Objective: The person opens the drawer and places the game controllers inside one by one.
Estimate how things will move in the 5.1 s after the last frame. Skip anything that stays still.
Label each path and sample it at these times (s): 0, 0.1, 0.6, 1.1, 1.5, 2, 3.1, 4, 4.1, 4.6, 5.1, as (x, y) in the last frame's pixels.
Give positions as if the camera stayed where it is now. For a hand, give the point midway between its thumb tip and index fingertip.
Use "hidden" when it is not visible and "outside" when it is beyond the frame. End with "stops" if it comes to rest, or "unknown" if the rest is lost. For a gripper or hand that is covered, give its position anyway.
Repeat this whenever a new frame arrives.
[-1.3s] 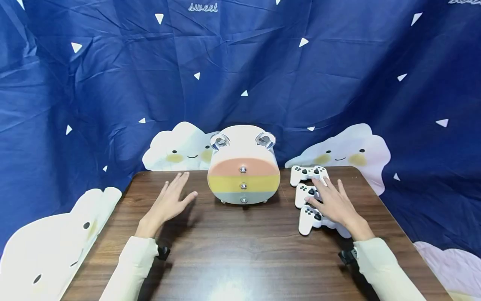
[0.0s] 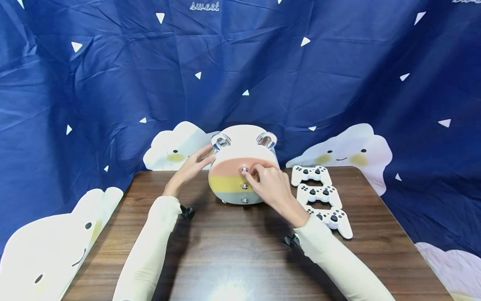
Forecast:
pink drawer with silver knob: (243, 168) (243, 168) (244, 168) (244, 168) (244, 168) (245, 171) (245, 189) (246, 195) stops
right hand: (254, 174) (253, 173) (252, 175) (251, 174) (252, 174) (253, 179) (255, 199) (256, 207) (257, 208) (254, 209) (280, 200)

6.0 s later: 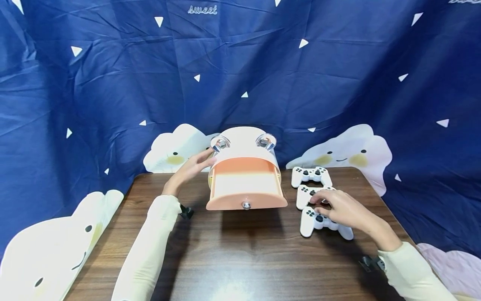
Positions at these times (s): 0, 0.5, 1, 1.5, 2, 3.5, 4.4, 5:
white game controller: (326, 219) (325, 219) (325, 219) (325, 220) (325, 219) (325, 191) (306, 166) (289, 160)
right hand: (318, 206) (319, 218) (323, 221) (324, 222) (325, 222) (324, 193) (305, 171) (294, 168)

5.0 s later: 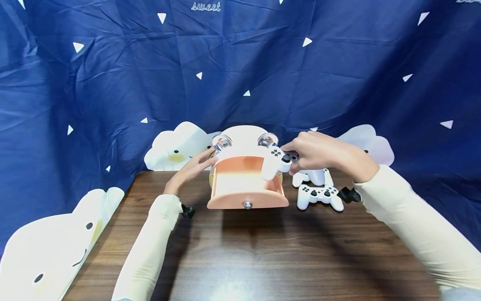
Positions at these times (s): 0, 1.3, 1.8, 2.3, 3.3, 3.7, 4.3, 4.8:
white game controller: (293, 160) (259, 161) (248, 168) (246, 173) stops
right hand: (297, 168) (266, 165) (254, 174) (252, 179) (252, 179) (253, 177) (257, 168) (264, 184)

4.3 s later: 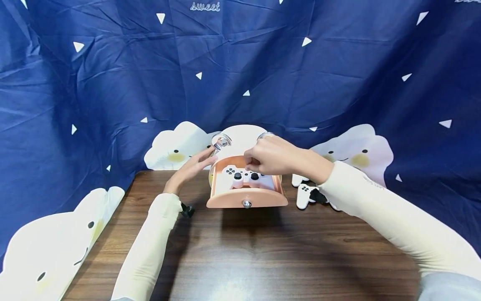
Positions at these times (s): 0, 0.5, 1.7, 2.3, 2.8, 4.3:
pink drawer with silver knob: (247, 196) (247, 196) (246, 197) (245, 196) (245, 187) (245, 168)
right hand: (257, 168) (263, 184) (252, 211) (252, 210) (253, 200) (248, 175)

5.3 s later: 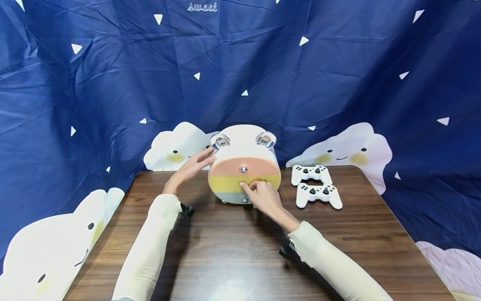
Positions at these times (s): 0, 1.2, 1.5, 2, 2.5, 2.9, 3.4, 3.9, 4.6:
yellow drawer with silver knob: (243, 185) (244, 187) (244, 192) (244, 202) (245, 209) (245, 214) stops
right hand: (249, 189) (251, 195) (251, 201) (251, 213) (251, 222) (253, 227) (255, 229) (254, 230) (250, 230)

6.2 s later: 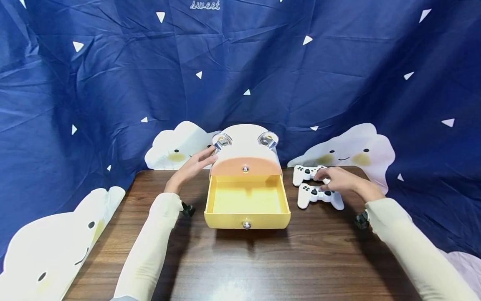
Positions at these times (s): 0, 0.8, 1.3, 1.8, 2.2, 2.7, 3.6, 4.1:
white game controller: (320, 193) (320, 194) (320, 195) (320, 194) (322, 187) (322, 179) (325, 164) (322, 160)
right hand: (322, 186) (319, 196) (319, 197) (319, 196) (320, 189) (320, 184) (320, 168) (315, 164)

